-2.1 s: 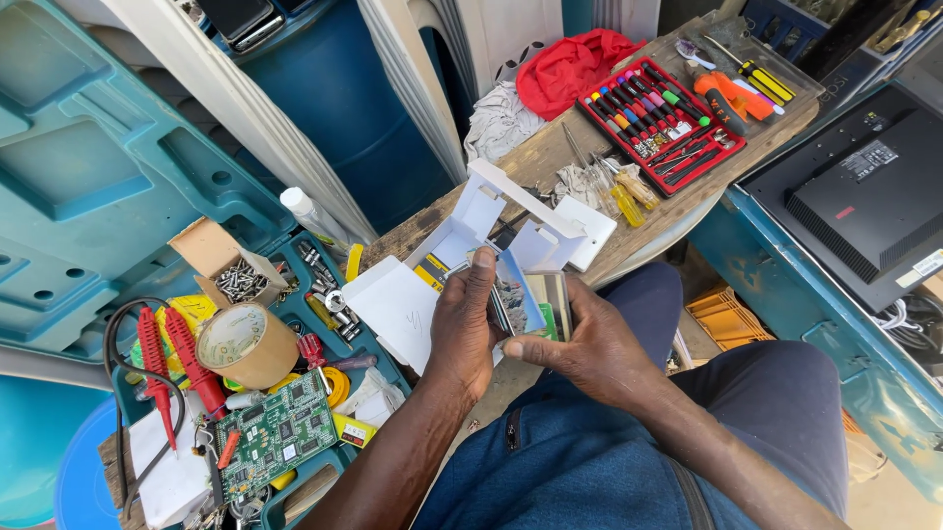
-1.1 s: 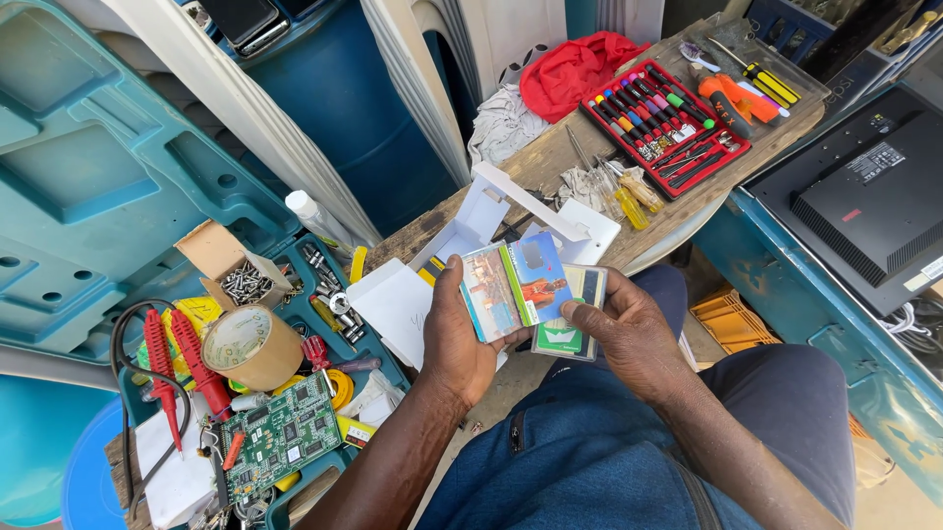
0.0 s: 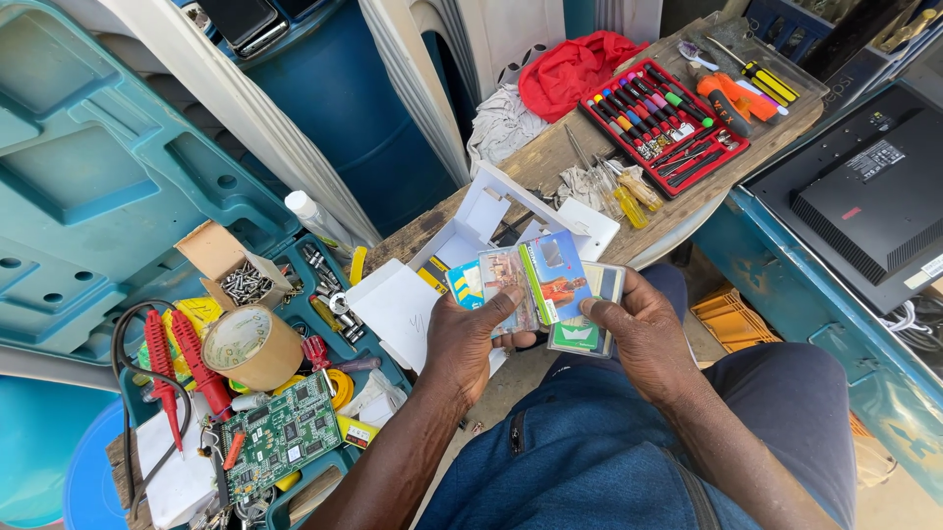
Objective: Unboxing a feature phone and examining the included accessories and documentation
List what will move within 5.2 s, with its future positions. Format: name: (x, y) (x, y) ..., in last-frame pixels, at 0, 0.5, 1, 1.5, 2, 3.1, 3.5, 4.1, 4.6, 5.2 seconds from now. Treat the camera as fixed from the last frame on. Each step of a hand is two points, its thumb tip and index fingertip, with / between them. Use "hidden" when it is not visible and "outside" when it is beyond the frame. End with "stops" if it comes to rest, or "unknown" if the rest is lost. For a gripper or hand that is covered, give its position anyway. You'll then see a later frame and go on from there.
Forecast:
orange and white cardboard phone box: (457, 271) (457, 271) (457, 271) (457, 271) (457, 271) (457, 271) (457, 271) (457, 271) (457, 271) (474, 285)
stack of SIM cards with clear plastic holder: (533, 289) (534, 289) (531, 291) (516, 298) (513, 300) (549, 350) (551, 327) (540, 343) (513, 324) (545, 271)
left hand: (524, 288)/(506, 285) (522, 288)/(502, 286) (525, 299)/(522, 291) (498, 277)/(516, 276) (524, 285)/(533, 273) (540, 365)/(554, 306) (531, 333)/(547, 292) (518, 285)/(544, 282) (508, 278)/(523, 259) (421, 253)/(433, 231)
right hand: (578, 310)/(578, 279) (581, 305)/(583, 280) (564, 298)/(568, 285) (522, 343)/(522, 285) (534, 330)/(527, 279) (563, 298)/(557, 291) (609, 265)/(609, 247) (565, 299)/(562, 263) (547, 326)/(543, 302) (571, 286)/(573, 271)

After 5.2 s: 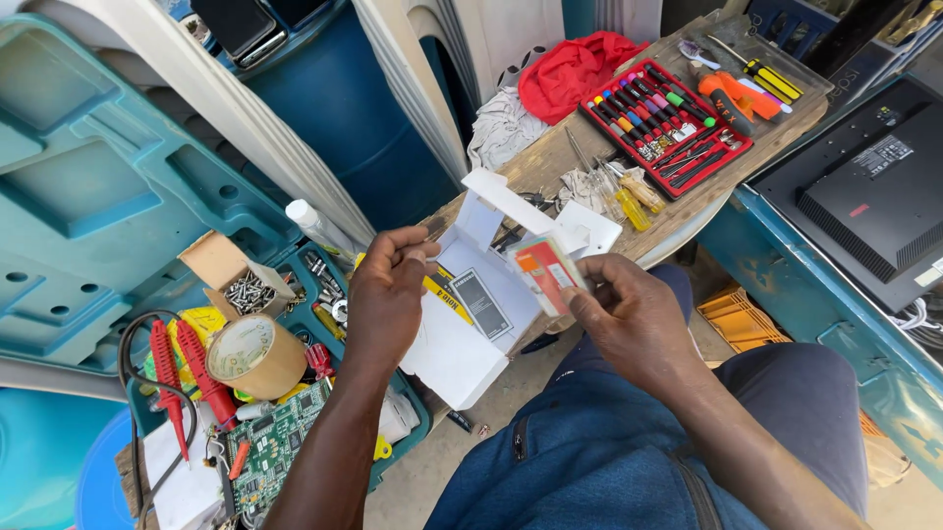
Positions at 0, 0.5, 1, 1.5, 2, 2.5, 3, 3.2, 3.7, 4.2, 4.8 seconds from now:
orange and white cardboard phone box: (474, 291) (480, 287) (477, 287) (477, 287) (468, 264) (461, 274) (459, 268) (457, 274) (478, 274) (475, 273) (468, 294)
stack of SIM cards with clear plastic holder: (547, 275) (539, 259) (553, 257) (553, 248) (555, 256) (549, 258) (527, 257) (496, 260) (493, 277) (488, 262) (488, 262)
flat black phone battery: (480, 303) (496, 299) (495, 242) (486, 207) (507, 214) (496, 231) (479, 212) (479, 212) (479, 212) (479, 212) hidden
left hand: (422, 259)/(434, 237) (465, 297)/(484, 286) (465, 276)/(472, 272) (449, 243)/(466, 249) (456, 260)/(478, 241) (449, 279)/(473, 268) (424, 250)/(434, 222) (425, 250)/(440, 234) (429, 264)/(448, 221) (430, 261)/(443, 223) (444, 257)/(441, 216)
right hand: (572, 291)/(575, 275) (561, 283)/(564, 277) (563, 288)/(564, 279) (563, 288)/(563, 280) (559, 292)/(561, 282) (558, 292)/(561, 282) (549, 291)/(546, 267) (516, 286)/(519, 266) (508, 289)/(512, 274) (566, 267)/(562, 262) (577, 283)/(554, 260)

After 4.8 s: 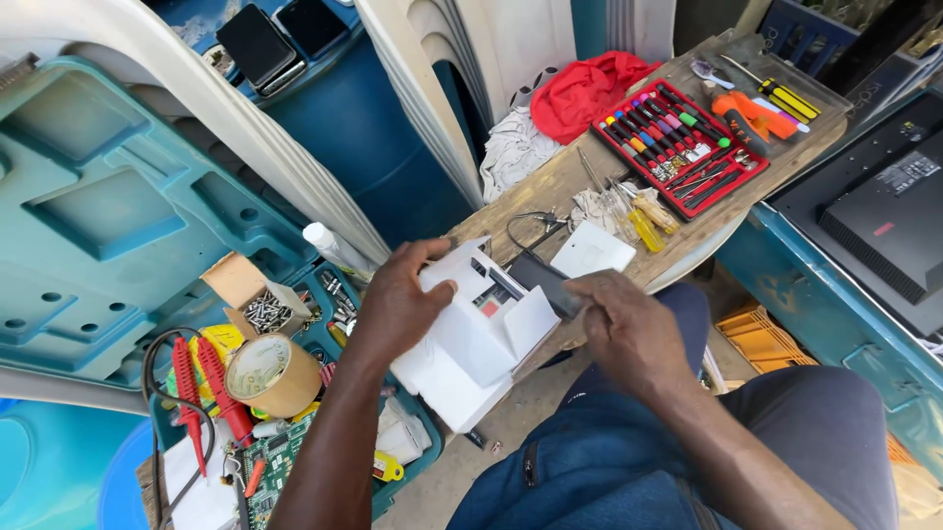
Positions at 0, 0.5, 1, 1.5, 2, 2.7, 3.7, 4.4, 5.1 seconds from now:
black feature phone: (544, 284) (541, 277) (542, 277) (542, 279) (563, 270) (487, 298) (496, 312) (496, 312) hidden
left hand: (451, 284)/(449, 244) (432, 302)/(466, 251) (433, 296)/(457, 249) (440, 288)/(426, 240) (435, 281)/(440, 253) (431, 268)/(442, 251) (440, 264)/(440, 249) (465, 288)/(463, 288) (445, 269)/(446, 244)
right hand: (584, 310)/(561, 286) (552, 329)/(560, 292) (554, 324)/(558, 292) (555, 324)/(557, 291) (606, 272)/(602, 259) (521, 301)/(518, 291) (535, 381)/(531, 346) (532, 346)/(544, 313) (539, 335)/(541, 301)

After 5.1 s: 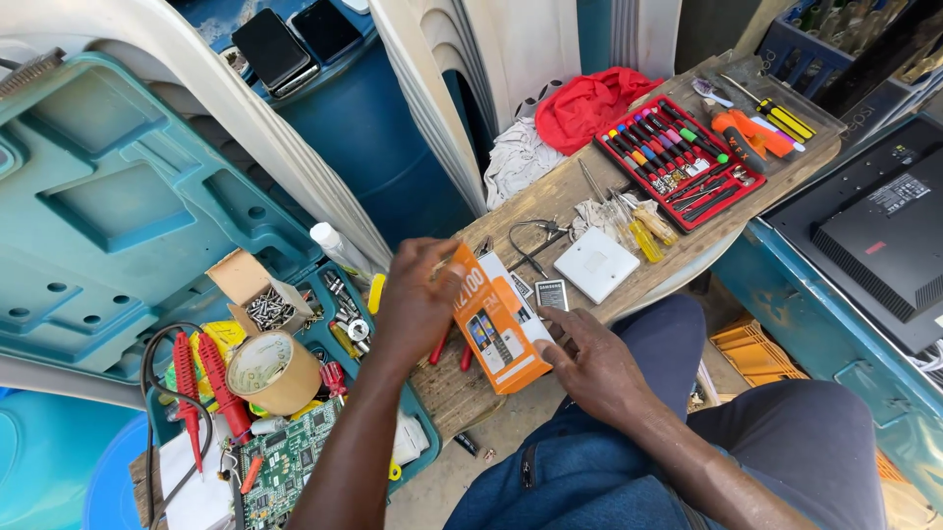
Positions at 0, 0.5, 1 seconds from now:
orange and white cardboard phone box: (498, 321) (496, 320) (532, 308)
left hand: (453, 270)/(455, 246) (441, 297)/(432, 268) (504, 306)/(476, 263)
right hand: (543, 338)/(545, 306) (537, 345)/(543, 330) (556, 339)/(568, 332)

